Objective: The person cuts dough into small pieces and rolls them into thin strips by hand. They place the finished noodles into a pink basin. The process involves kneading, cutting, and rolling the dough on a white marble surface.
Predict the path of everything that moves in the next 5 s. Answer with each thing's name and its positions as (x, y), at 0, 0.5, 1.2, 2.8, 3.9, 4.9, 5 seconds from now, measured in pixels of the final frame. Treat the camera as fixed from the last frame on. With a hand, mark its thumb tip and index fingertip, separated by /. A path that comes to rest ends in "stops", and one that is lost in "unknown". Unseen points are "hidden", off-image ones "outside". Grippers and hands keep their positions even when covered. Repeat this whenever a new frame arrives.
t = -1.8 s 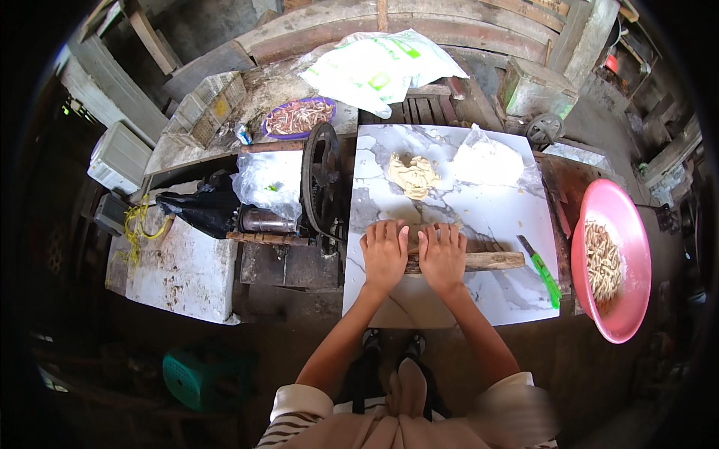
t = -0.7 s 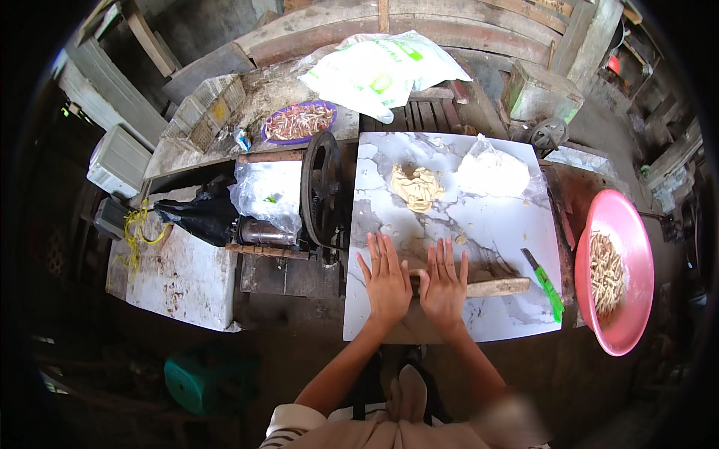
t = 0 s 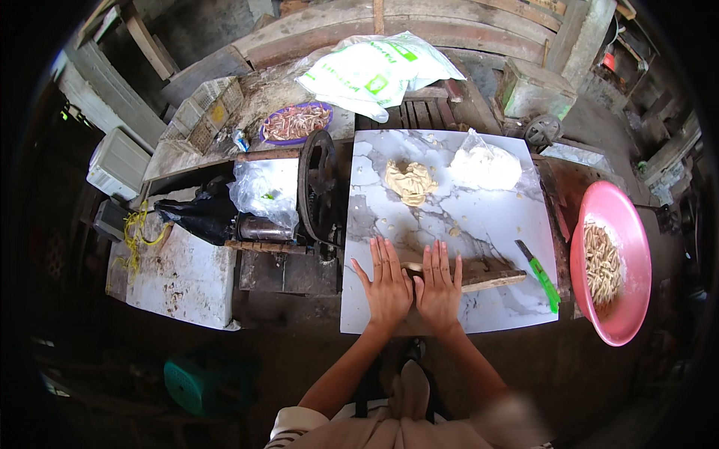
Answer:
wooden rolling pin: (461, 282) (460, 267) (460, 279) (460, 254) (463, 267) (461, 246) (461, 248)
left hand: (404, 266)/(385, 238) (403, 244)/(385, 219) (387, 256)/(387, 243) (393, 218)/(371, 200) (404, 237)/(382, 213) (408, 205)/(400, 187) (409, 213)/(402, 197)
right hand: (418, 272)/(431, 244) (419, 250)/(434, 224) (427, 291)/(428, 270) (416, 222)/(432, 195) (419, 244)/(436, 216) (424, 210)/(435, 191) (424, 219)/(434, 200)

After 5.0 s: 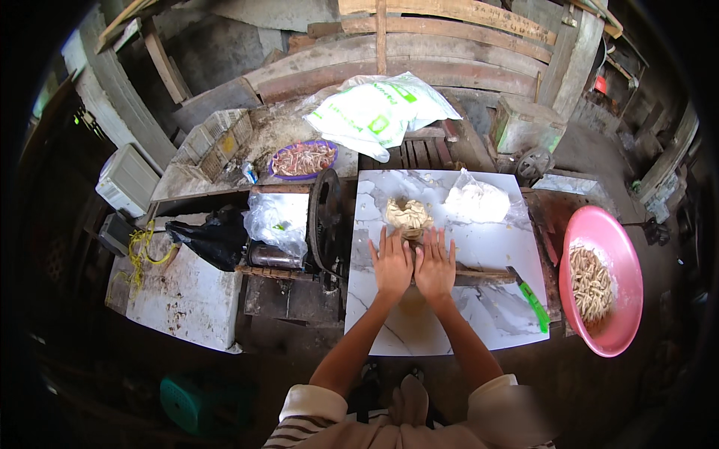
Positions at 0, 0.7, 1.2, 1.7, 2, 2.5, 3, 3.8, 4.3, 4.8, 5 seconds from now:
wooden rolling pin: (455, 276) (460, 292) (459, 277) (458, 280) (457, 285) (456, 273) (457, 301) (464, 274) (465, 284) (462, 275) (461, 291)
left hand: (407, 246)/(402, 231) (407, 286)/(410, 280) (400, 255)/(395, 236) (395, 267)/(394, 243) (393, 268)/(384, 242) (394, 251)/(383, 226) (394, 293)/(390, 269) (427, 316)/(419, 281) (401, 297)/(403, 284) (404, 243)/(390, 221) (402, 271)/(387, 243)
right hand: (421, 251)/(430, 233) (419, 305)/(422, 285) (417, 253)/(426, 238) (419, 262)/(424, 246) (417, 266)/(425, 247) (415, 248)/(424, 232) (417, 309)/(420, 284) (434, 272)/(441, 251) (430, 285)/(433, 269) (426, 246)/(437, 235) (426, 267)/(433, 247)

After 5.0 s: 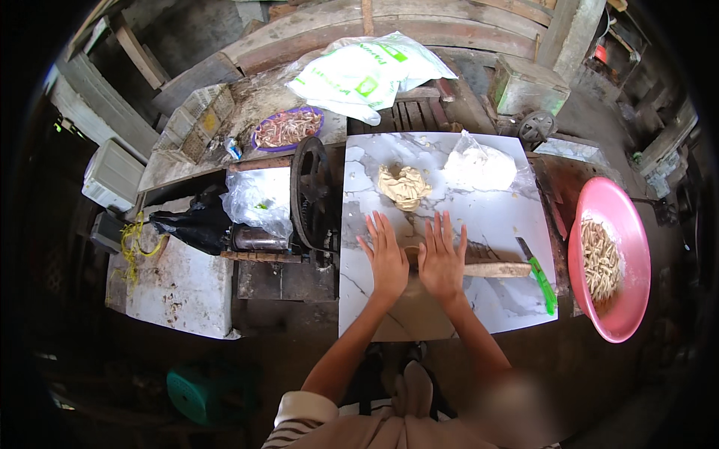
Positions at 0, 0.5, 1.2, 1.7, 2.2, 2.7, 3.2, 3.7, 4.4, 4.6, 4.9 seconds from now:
wooden rolling pin: (463, 267) (461, 256) (460, 236) (457, 246) (459, 254) (459, 258) (458, 255) (454, 246) (460, 268) (460, 253) (460, 273)
left hand: (397, 246)/(379, 215) (391, 236)/(373, 207) (388, 226)/(369, 195) (387, 237)/(370, 204) (391, 241)/(372, 212) (392, 242)/(376, 217) (392, 246)/(379, 224) (391, 216)/(368, 197) (387, 252)/(363, 225) (385, 230)/(360, 203) (386, 260)/(363, 232)
right hand: (424, 242)/(431, 219) (419, 229)/(429, 204) (414, 215)/(425, 187) (411, 229)/(423, 202) (409, 237)/(419, 212) (408, 246)/(416, 220) (423, 272)/(424, 249) (418, 213)/(427, 211) (419, 245)/(426, 223) (414, 219)/(426, 193) (411, 255)/(426, 226)

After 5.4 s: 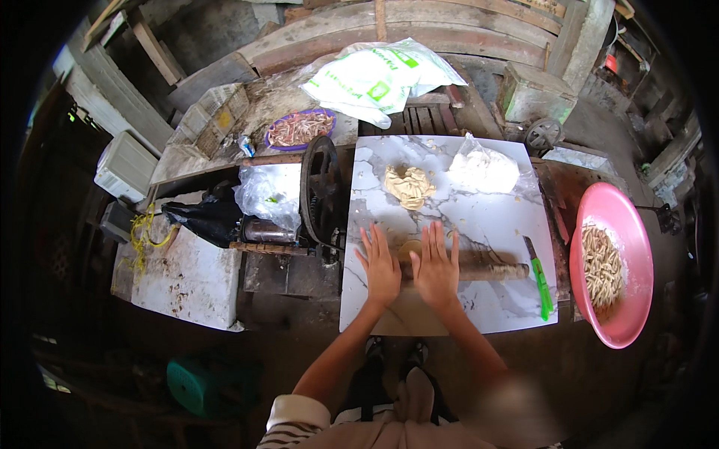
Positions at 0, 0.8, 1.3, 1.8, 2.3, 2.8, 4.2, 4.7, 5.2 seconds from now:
wooden rolling pin: (462, 272) (463, 261) (458, 292) (456, 277) (454, 256) (456, 261) (453, 256) (458, 268) (459, 272)
left hand: (391, 256)/(373, 227) (394, 236)/(375, 207) (392, 284)/(379, 258) (393, 267)/(383, 247) (389, 224)/(378, 210) (392, 241)/(370, 218) (394, 240)/(371, 213) (387, 253)/(365, 229) (388, 264)/(388, 235)
right hand: (413, 251)/(428, 226) (414, 234)/(424, 214) (410, 297)/(417, 268) (418, 280)/(423, 269) (417, 215)/(426, 213) (410, 232)/(419, 219) (430, 218)/(443, 200) (436, 237)/(448, 219) (431, 249)/(439, 229)

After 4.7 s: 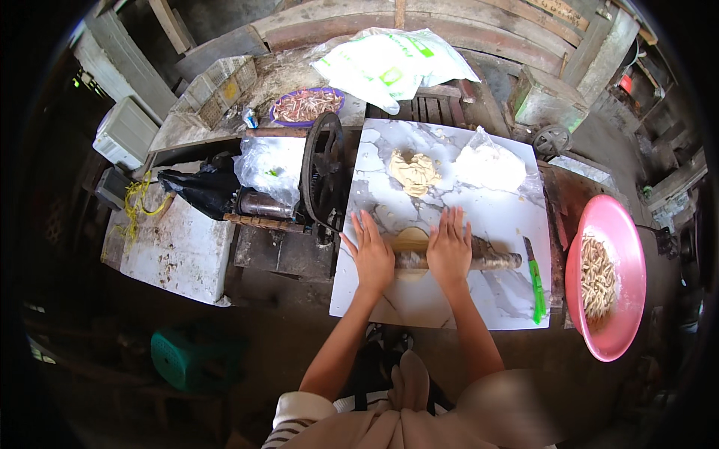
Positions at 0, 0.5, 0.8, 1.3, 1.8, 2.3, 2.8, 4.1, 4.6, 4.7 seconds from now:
wooden rolling pin: (454, 260) (454, 265) (451, 261) (452, 259) (452, 256) (455, 261) (451, 262) (452, 243) (453, 257) (450, 260)
left hand: (383, 239)/(364, 212) (384, 250)/(386, 220) (384, 244)/(375, 216) (385, 235)/(372, 209) (390, 228)/(372, 206) (390, 228)/(377, 202) (390, 234)/(377, 207) (395, 205)/(380, 180) (400, 247)/(396, 224) (400, 270)/(398, 247)
right hand: (434, 228)/(448, 211) (428, 239)/(438, 219) (426, 237)/(435, 216) (422, 237)/(429, 218) (420, 231)/(429, 213) (421, 229)/(434, 206) (417, 236)/(431, 211) unknown

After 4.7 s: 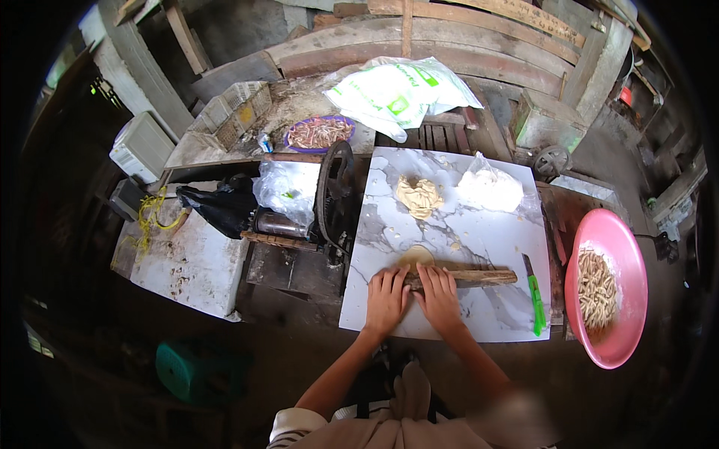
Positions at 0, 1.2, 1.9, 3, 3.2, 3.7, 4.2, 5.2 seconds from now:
wooden rolling pin: (454, 277) (451, 275) (451, 272) (450, 250) (450, 259) (453, 290) (459, 273) (459, 277)
left hand: (407, 286)/(405, 265) (394, 261)/(376, 239) (399, 263)/(384, 238) (408, 216)/(400, 204) (398, 238)/(395, 240) (401, 262)/(400, 264) (409, 217)/(407, 212) (414, 241)/(409, 223)
right hand: (415, 293)/(421, 265) (418, 263)/(426, 237) (418, 263)/(432, 236) (419, 219)/(437, 195) (413, 264)/(417, 238) (421, 294)/(427, 276) (439, 231)/(453, 218) (431, 256)/(447, 234)

